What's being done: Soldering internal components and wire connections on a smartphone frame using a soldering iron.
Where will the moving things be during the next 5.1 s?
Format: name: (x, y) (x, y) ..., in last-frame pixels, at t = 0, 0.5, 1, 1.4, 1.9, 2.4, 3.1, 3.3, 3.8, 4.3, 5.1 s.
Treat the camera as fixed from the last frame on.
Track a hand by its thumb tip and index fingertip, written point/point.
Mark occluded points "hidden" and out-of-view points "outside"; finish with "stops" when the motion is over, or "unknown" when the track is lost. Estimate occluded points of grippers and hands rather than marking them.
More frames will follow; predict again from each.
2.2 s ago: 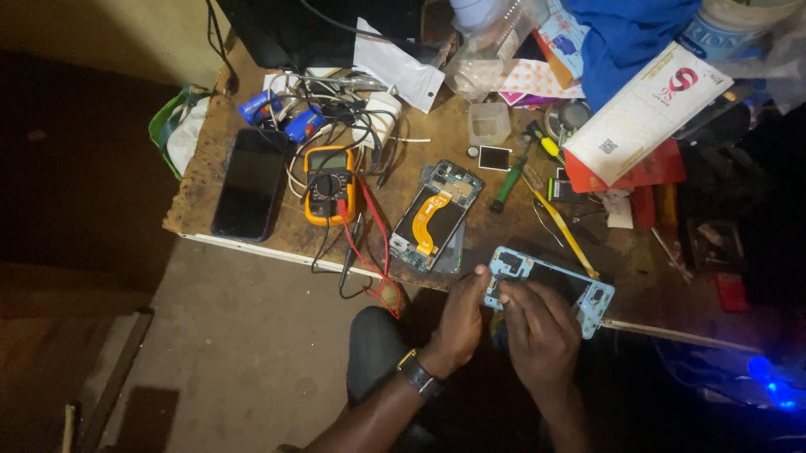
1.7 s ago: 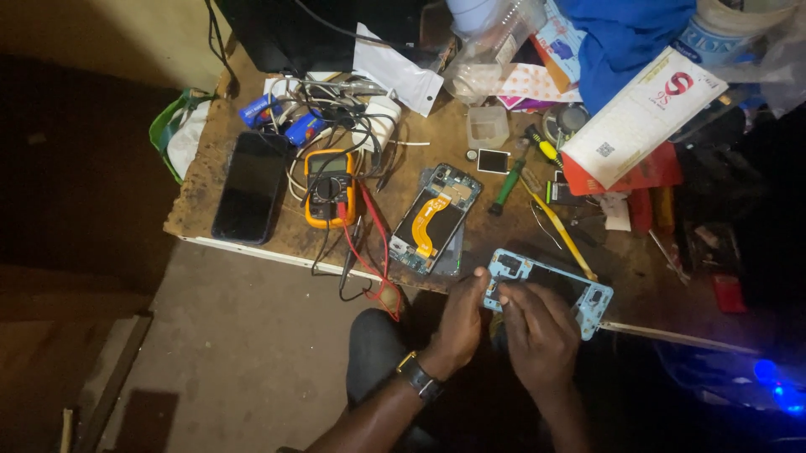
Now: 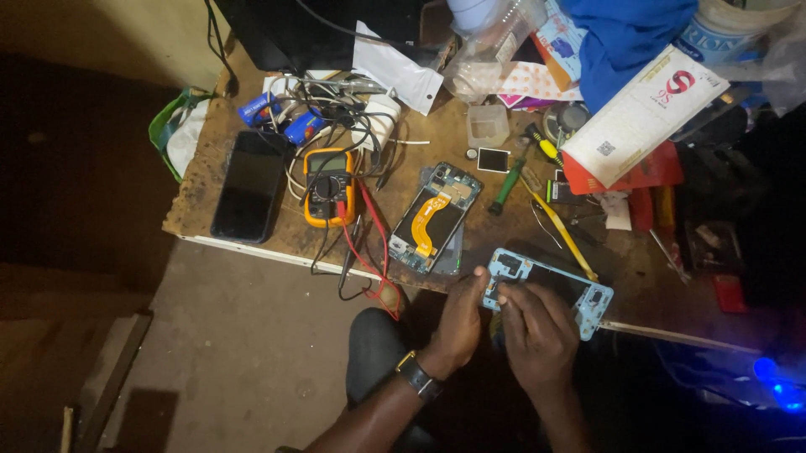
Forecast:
light blue smartphone frame: (547, 293) (548, 295) (546, 306) (538, 311) (538, 312) (537, 313) (536, 314) (536, 314) (536, 315) (535, 318) (522, 334)
left hand: (478, 271)/(485, 304) (478, 272)/(477, 302) (477, 268)/(509, 290) (483, 272)/(516, 269) (483, 270)/(518, 270) (482, 271)/(512, 289) (483, 272)/(509, 290) (482, 273)/(513, 285) (482, 272)/(509, 291) (485, 273)/(501, 301) (483, 271)/(514, 299)
right hand: (507, 295)/(501, 284) (509, 296)/(505, 287) (523, 287)/(519, 283) (520, 274)/(511, 272) (519, 274)/(512, 272) (521, 275)/(513, 272) (523, 275)/(519, 270) (523, 275)/(517, 270) (525, 275)/(519, 270) (526, 278)/(523, 274) (528, 284)/(523, 274)

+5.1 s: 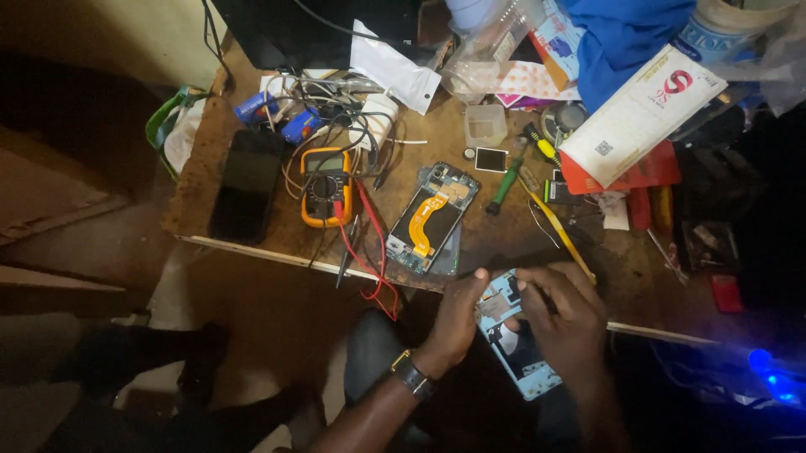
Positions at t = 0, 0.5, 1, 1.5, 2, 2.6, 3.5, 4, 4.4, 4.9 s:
left hand: (481, 270)/(512, 298) (477, 269)/(499, 309) (478, 268)/(501, 309) (478, 271)/(505, 311) (481, 270)/(511, 305) (481, 273)/(498, 307) (479, 271)/(502, 311) (475, 270)/(506, 300) (467, 272)/(512, 286) (505, 287)/(516, 282)
right hand: (526, 283)/(521, 273) (524, 283)/(519, 276) (528, 285)/(522, 278) (528, 285)/(521, 280) (528, 285)/(523, 277) (523, 287)/(519, 280) (530, 290)/(527, 283) (529, 302)/(525, 295) (546, 310)/(545, 300) (553, 307)/(553, 296)

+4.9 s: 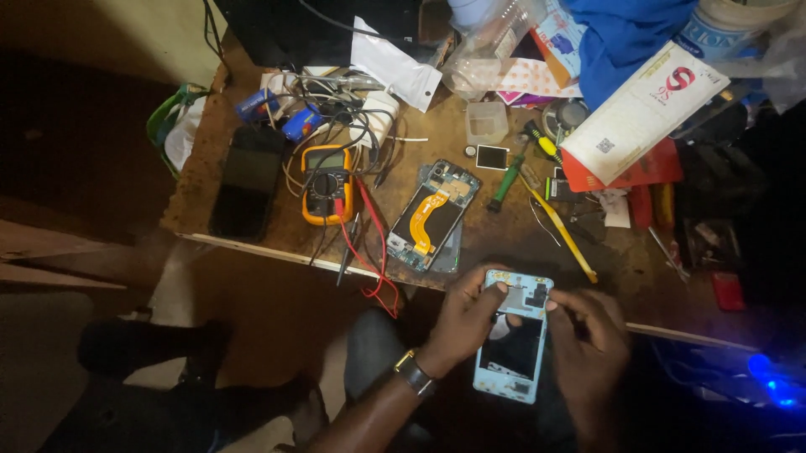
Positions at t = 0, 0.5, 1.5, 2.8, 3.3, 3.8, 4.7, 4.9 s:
right hand: (553, 306)/(553, 295) (526, 289)/(521, 285) (515, 283)/(512, 279) stops

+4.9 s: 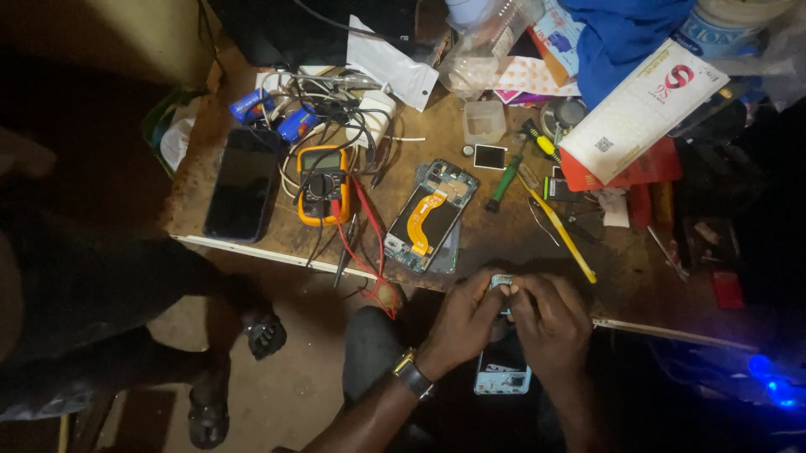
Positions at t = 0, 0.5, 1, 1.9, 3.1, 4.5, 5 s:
right hand: (519, 284)/(515, 281) (533, 286)/(525, 284) (530, 286)/(526, 281) (527, 285)/(524, 281) (527, 286)/(526, 280) (534, 307)/(535, 299) (538, 302)/(534, 297)

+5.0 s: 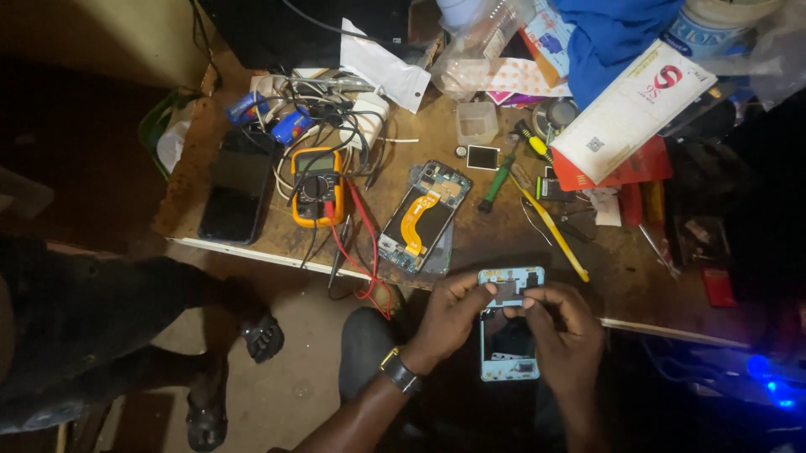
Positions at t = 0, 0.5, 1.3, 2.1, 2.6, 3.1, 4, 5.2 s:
light blue smartphone frame: (510, 323) (507, 318) (507, 321) (508, 321) (510, 322) (509, 320) (507, 316) (508, 351)
left hand: (494, 285)/(508, 291) (489, 279)/(476, 304) (489, 278)/(486, 302) (490, 281)/(488, 300) (491, 279)/(494, 299) (491, 281)/(483, 304) (486, 275)/(501, 278) (447, 310)/(489, 289)
right hand: (529, 301)/(525, 296) (513, 283)/(512, 276) (509, 280)/(508, 273) (510, 280)/(508, 272) (510, 282)/(508, 273) (515, 282)/(511, 275) (536, 305)/(532, 301) (544, 385)/(541, 381)

